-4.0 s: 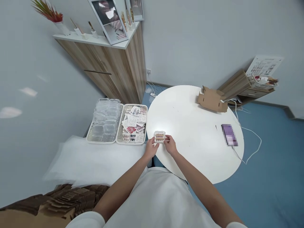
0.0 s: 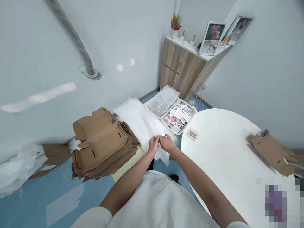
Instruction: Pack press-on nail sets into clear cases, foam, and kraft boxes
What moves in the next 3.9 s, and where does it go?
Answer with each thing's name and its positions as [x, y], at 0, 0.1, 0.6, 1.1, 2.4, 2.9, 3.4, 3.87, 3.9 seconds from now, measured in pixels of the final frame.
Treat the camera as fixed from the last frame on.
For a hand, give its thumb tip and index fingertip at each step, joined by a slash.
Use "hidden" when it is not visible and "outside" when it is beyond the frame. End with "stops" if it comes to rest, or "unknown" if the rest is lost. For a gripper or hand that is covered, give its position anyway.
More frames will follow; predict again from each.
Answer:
clear case of press-on nails: [192, 134] [192, 134] [192, 134] [192, 134] [192, 134] [192, 134] [197, 139] [225, 174] [227, 176]
white foam sheet: [143, 127] [142, 126] [155, 130] [198, 149] [212, 167] [209, 164] stops
left hand: [158, 136]/[160, 137] [158, 134]/[160, 136] [153, 138]/[150, 134] [197, 159]/[193, 149] [212, 181]/[214, 172] [192, 143]/[190, 135] [190, 141]/[191, 135] [211, 173]/[216, 167] [213, 175]/[218, 170]
right hand: [161, 140]/[158, 140] [162, 140]/[159, 139] [180, 130]/[180, 131] [226, 173]/[225, 174] [226, 199]/[228, 191] [205, 156]/[205, 151] [199, 148]/[201, 141] [226, 187]/[225, 178] [228, 191]/[227, 181]

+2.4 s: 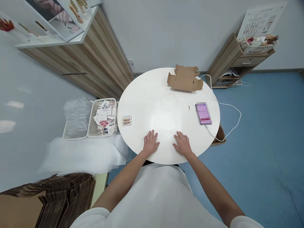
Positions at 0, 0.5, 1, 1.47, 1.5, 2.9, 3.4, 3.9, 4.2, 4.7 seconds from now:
clear case of press-on nails: [127, 121] [127, 121] [131, 122] [161, 130] [162, 131] [163, 147] stops
white foam sheet: [166, 127] [164, 126] [164, 126] [164, 126] [164, 126] [167, 129] [167, 131] stops
left hand: [159, 143]/[159, 134] [128, 130]/[124, 125] [127, 130]/[126, 123] [154, 138]/[156, 130] [156, 139]/[158, 131] [155, 154]/[157, 156] [155, 144]/[155, 141] [159, 154]/[166, 150] [160, 155]/[166, 150] [160, 156]/[164, 151]
right hand: [175, 144]/[174, 137] [142, 131]/[142, 126] [135, 129]/[136, 121] [167, 139]/[164, 132] [170, 140]/[166, 133] [167, 164]/[168, 157] [175, 148]/[175, 149] [173, 148]/[175, 142] [175, 152]/[181, 146] [167, 154]/[165, 148]

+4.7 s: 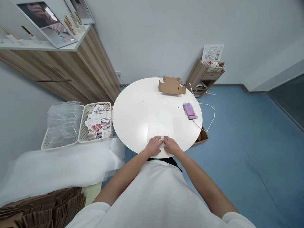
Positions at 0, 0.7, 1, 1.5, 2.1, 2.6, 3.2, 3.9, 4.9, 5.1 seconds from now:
white foam sheet: [161, 133] [160, 136] [160, 137] [159, 138] [160, 139] [160, 139] [158, 137] [160, 133] [160, 133] [160, 142]
left hand: [160, 151]/[163, 144] [158, 141]/[161, 140] [153, 138]/[154, 137] [157, 149]/[160, 141] [152, 136]/[151, 135] [157, 147]/[160, 139] [156, 146]/[155, 136] [160, 144]/[161, 139] [159, 150]/[163, 138] [159, 154]/[161, 144]
right hand: [166, 148]/[163, 143] [166, 139]/[165, 139] [168, 137]/[167, 135] [163, 149]/[162, 142] [169, 137]/[169, 139] unknown

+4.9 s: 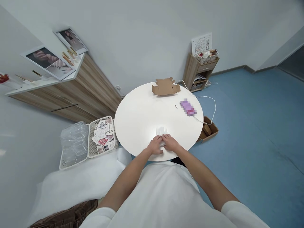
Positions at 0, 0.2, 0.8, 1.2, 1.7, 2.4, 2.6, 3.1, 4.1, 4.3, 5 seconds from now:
white foam sheet: [161, 136] [162, 144] [161, 140] [161, 139] [161, 140] [139, 134] [125, 129] [121, 127] stops
left hand: [162, 152]/[165, 140] [162, 157]/[163, 146] [156, 142]/[156, 140] [156, 142]/[156, 138] [157, 143]/[154, 141] [136, 138]/[133, 135] [125, 135]/[122, 131] [124, 134]/[119, 128] [165, 138]/[164, 134] [163, 141]/[162, 138] [147, 153]/[145, 149]
right hand: [166, 146]/[161, 140] [166, 155]/[163, 147] [163, 140]/[166, 135] [167, 141]/[168, 137] [166, 141]/[166, 139] [145, 137]/[143, 133] [131, 132]/[129, 128] [127, 130]/[125, 126] [185, 114]/[187, 110] [184, 114]/[186, 111] [162, 131]/[160, 130]

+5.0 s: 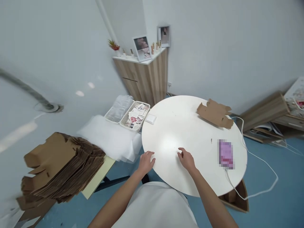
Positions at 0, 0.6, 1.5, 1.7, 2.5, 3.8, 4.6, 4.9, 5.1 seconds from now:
kraft cardboard mailer box: [49, 159] [49, 159] [58, 157] [59, 158] [47, 156] [84, 170] [172, 145] [177, 151] [177, 150]
left hand: [154, 158]/[155, 154] [108, 152]/[105, 144] [64, 162]/[67, 165] [62, 161]/[65, 165] unknown
right hand: [180, 154]/[179, 150] [119, 149]/[119, 143] [77, 149]/[77, 150] [74, 153]/[74, 153] [58, 157]/[54, 160] [90, 159]/[94, 154] [187, 145]/[186, 140] [192, 148]/[190, 151] [190, 149]/[189, 150]

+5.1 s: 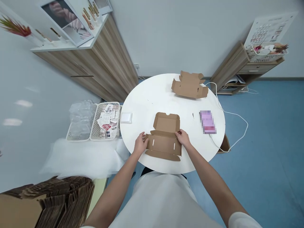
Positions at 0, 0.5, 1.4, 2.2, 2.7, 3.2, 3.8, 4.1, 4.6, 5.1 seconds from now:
kraft cardboard mailer box: [164, 137] [165, 138] [163, 139] [157, 140] [157, 141] [157, 140] [163, 138] [167, 137] [169, 135] [170, 136]
left hand: [148, 139]/[145, 132] [153, 156]/[157, 155] [155, 153]/[161, 138] [142, 147]/[142, 142] [145, 146]/[145, 143] [145, 144]/[145, 143] [154, 144]/[152, 141] [163, 158]/[158, 136] [165, 155]/[160, 134] [166, 156]/[161, 134]
right hand: [176, 133]/[176, 133] [177, 126]/[177, 126] [169, 159]/[168, 139] [164, 158]/[163, 140] [162, 162]/[161, 141] [164, 161]/[161, 142] [171, 157]/[168, 138] [175, 154]/[172, 136] [185, 148]/[190, 136] [185, 150]/[186, 136]

